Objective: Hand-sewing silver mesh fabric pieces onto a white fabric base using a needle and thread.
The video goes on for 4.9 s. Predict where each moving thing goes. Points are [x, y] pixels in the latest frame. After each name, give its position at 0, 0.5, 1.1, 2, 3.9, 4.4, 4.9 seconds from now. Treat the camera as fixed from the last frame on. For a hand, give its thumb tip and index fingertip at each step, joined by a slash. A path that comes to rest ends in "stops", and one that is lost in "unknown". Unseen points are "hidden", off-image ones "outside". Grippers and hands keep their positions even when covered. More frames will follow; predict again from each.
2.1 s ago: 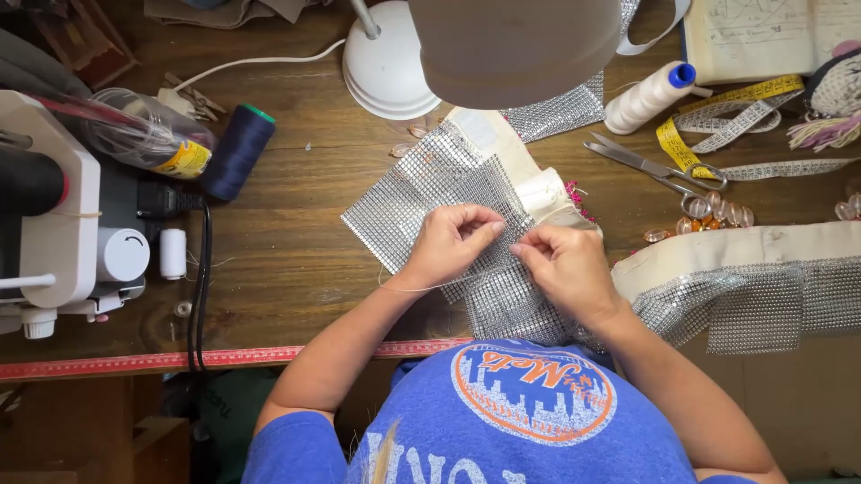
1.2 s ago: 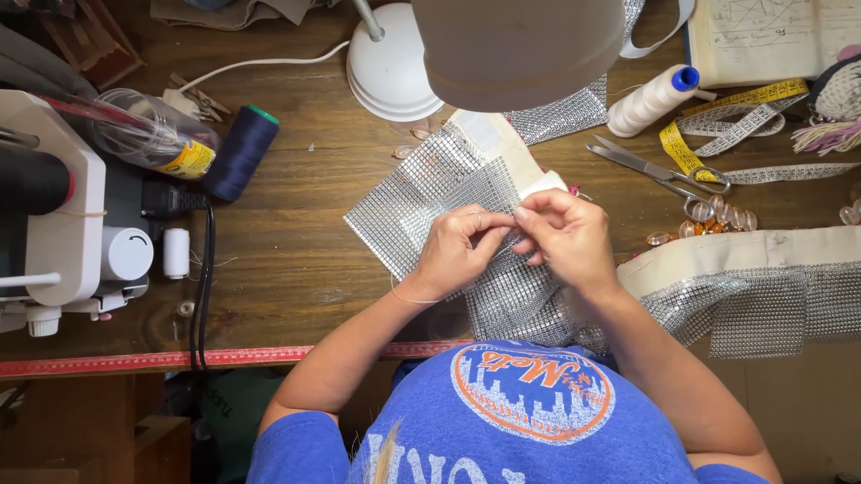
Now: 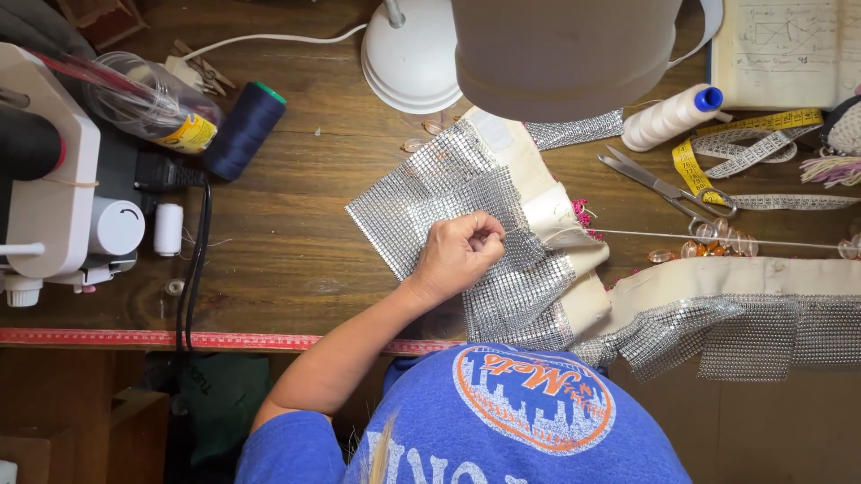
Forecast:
white fabric band with silver mesh panels: [531, 258] [531, 258] [523, 259] [539, 258] [550, 283] [543, 276] [540, 269]
left hand: [492, 239]/[499, 238] [501, 245]/[499, 230] [503, 217]/[489, 185] [533, 224]/[508, 193] [534, 248]/[530, 249] [534, 245]/[532, 247] [538, 252]/[534, 253]

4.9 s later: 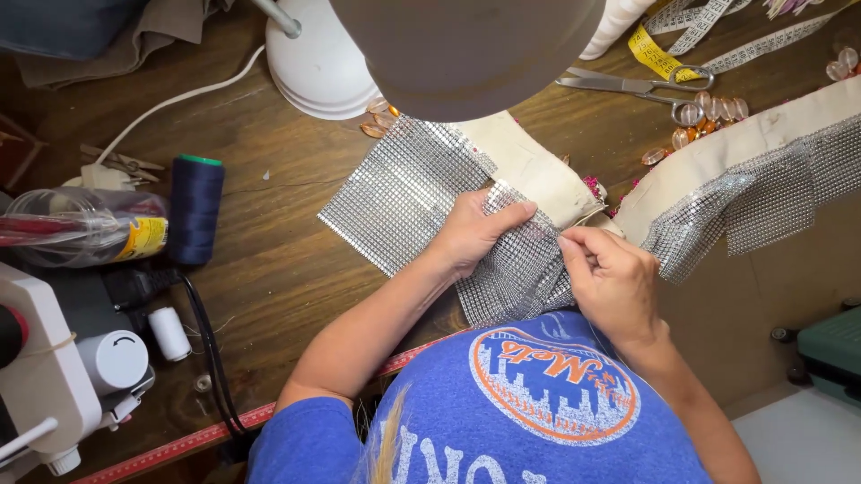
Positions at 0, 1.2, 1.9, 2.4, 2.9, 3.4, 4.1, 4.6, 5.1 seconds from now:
white fabric band with silver mesh panels: [552, 235] [545, 239] [540, 242] [539, 236] [533, 242] [547, 236] [541, 236] stops
sewing needle with white thread: [558, 234] [548, 238] [542, 241] [545, 242] [533, 218] [708, 210] [620, 249] [578, 268] [549, 237]
right hand: [565, 238]/[562, 241] [556, 237]/[550, 241] [550, 240]/[545, 242] [552, 246]/[554, 244] [536, 221]/[542, 209] [796, 146]/[789, 141] unknown

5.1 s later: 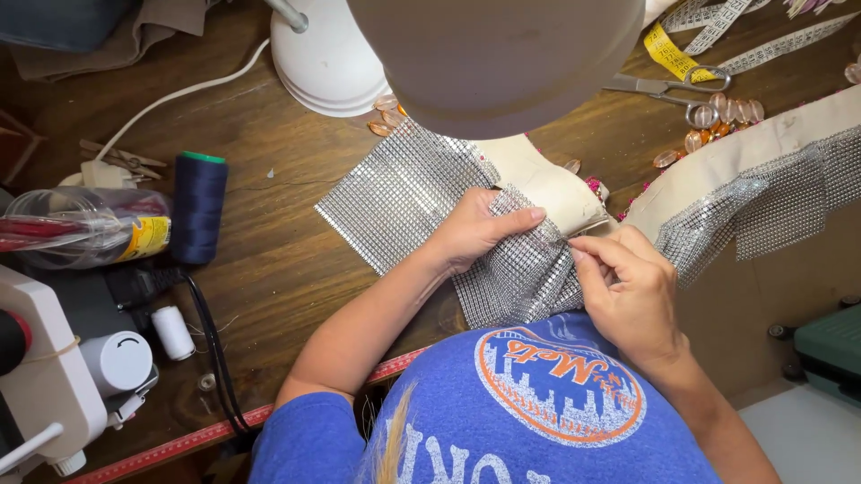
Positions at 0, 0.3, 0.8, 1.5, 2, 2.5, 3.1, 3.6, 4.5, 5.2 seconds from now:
white fabric band with silver mesh panels: [554, 242] [554, 241] [556, 243] [550, 244] [548, 240] [545, 236] [542, 240] [541, 236] [537, 240] [551, 248]
sewing needle with white thread: [566, 241] [565, 241] [566, 242] [557, 238] [555, 233] [550, 237] [549, 238] [548, 236] [535, 243] [584, 158]
left hand: [547, 213]/[542, 221] [546, 213]/[543, 220] [543, 230]/[542, 223] [557, 238]/[542, 214] [537, 214]/[535, 221] [542, 216]/[543, 216] [540, 221]/[542, 217] [541, 221]/[542, 218] [534, 221]/[529, 224] [534, 228]/[540, 216]
right hand: [579, 248]/[571, 243] [578, 248]/[569, 243] [578, 250]/[571, 244] [567, 240]/[561, 240] [565, 240]/[560, 238] [558, 239]/[557, 238] [554, 241]/[554, 237] [555, 235]/[569, 226] [540, 238]/[549, 232] [651, 90]/[659, 91]

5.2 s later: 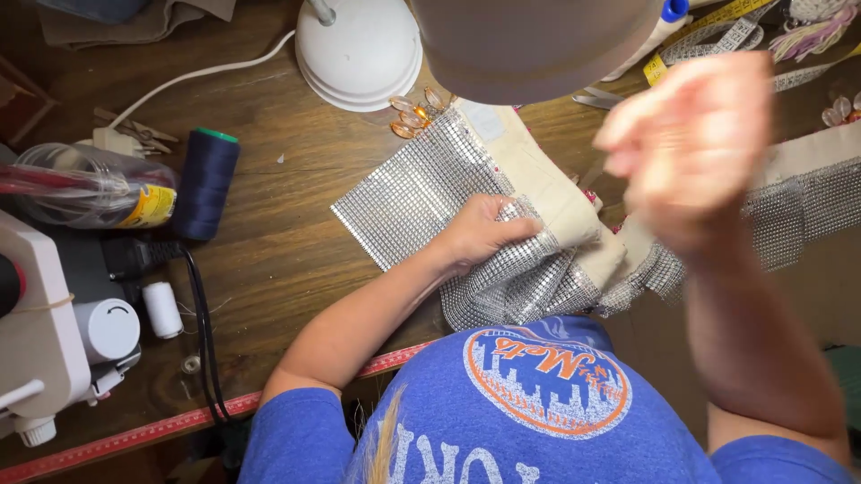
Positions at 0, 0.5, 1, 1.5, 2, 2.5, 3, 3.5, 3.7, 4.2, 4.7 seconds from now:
sewing needle with white thread: [599, 152] [582, 193] [569, 225] [559, 251] [553, 248] [551, 248] [546, 247] [557, 248] stops
left hand: [540, 229]/[545, 219] [556, 218]/[546, 208] [552, 220]/[549, 218] [545, 224]/[541, 229] [545, 227]/[541, 230] [547, 242]/[544, 233] [545, 241]/[539, 234] [541, 232]/[536, 235] [539, 235]/[533, 240] [535, 237]/[529, 241] [539, 226]/[516, 247]

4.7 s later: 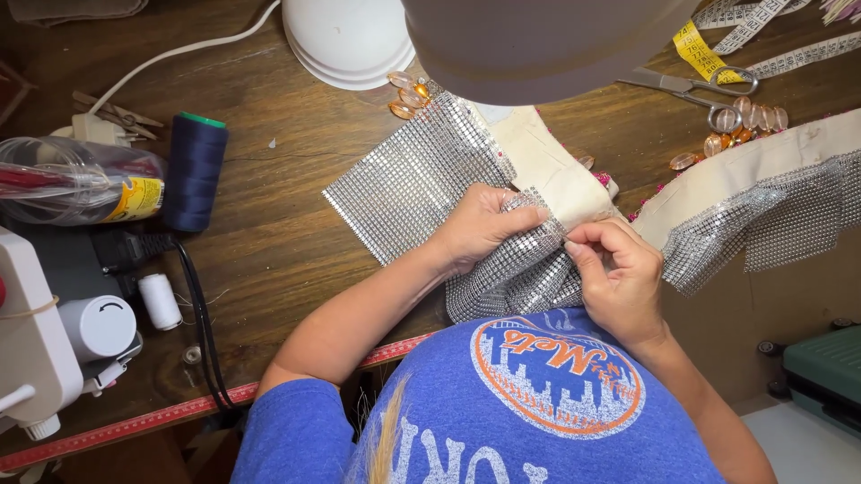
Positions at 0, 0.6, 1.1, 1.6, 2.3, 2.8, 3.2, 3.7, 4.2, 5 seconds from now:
white fabric band with silver mesh panels: [554, 239] [553, 234] [546, 243] [559, 250] [566, 249] [568, 248] [570, 248] [557, 245] [562, 250] [564, 251]
sewing needle with white thread: [564, 238] [562, 228] [539, 205] [532, 153] [545, 136] [551, 174] [555, 204] [561, 238] [615, 219] [597, 133]
left hand: [547, 216]/[522, 239] [545, 212]/[537, 235] [551, 231]/[548, 227] [552, 239]/[548, 234] [552, 235]/[551, 232] [557, 228]/[553, 237] [557, 234]/[549, 244] [539, 220]/[531, 240] [540, 218]/[533, 238] [550, 215]/[537, 244]
right hand: [570, 237]/[570, 239] [560, 233]/[578, 219] [550, 207]/[561, 214] [543, 157]/[544, 157] [563, 119]/[561, 133] unknown

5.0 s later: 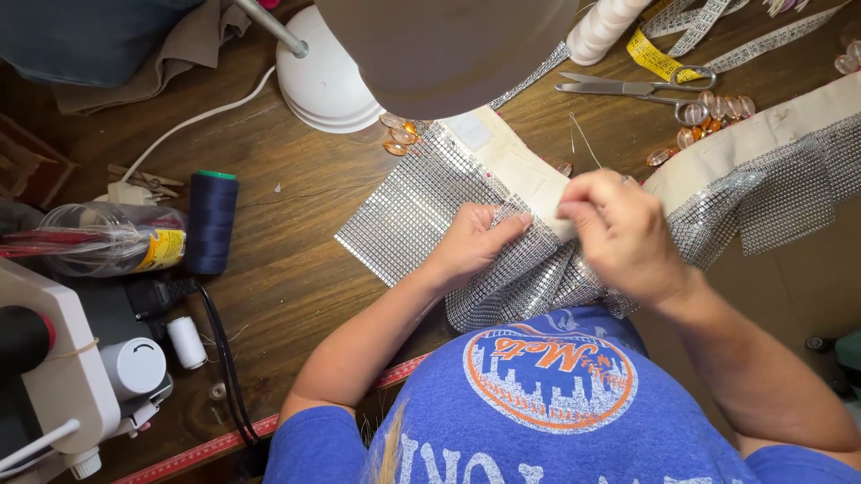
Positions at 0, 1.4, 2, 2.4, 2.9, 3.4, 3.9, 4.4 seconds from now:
left hand: [537, 216]/[528, 244] [537, 236]/[528, 239] [535, 220]/[512, 250] [532, 223]/[513, 252] [534, 224]/[517, 250] [554, 242]/[566, 217] [559, 229]/[560, 227] [549, 212]/[544, 216]
right hand: [560, 203]/[561, 209] [516, 159]/[514, 141] [551, 239]/[560, 229] [545, 232]/[559, 230] [571, 256]/[583, 253] [569, 241]/[577, 244] [577, 241]/[584, 243] [587, 233]/[594, 236]

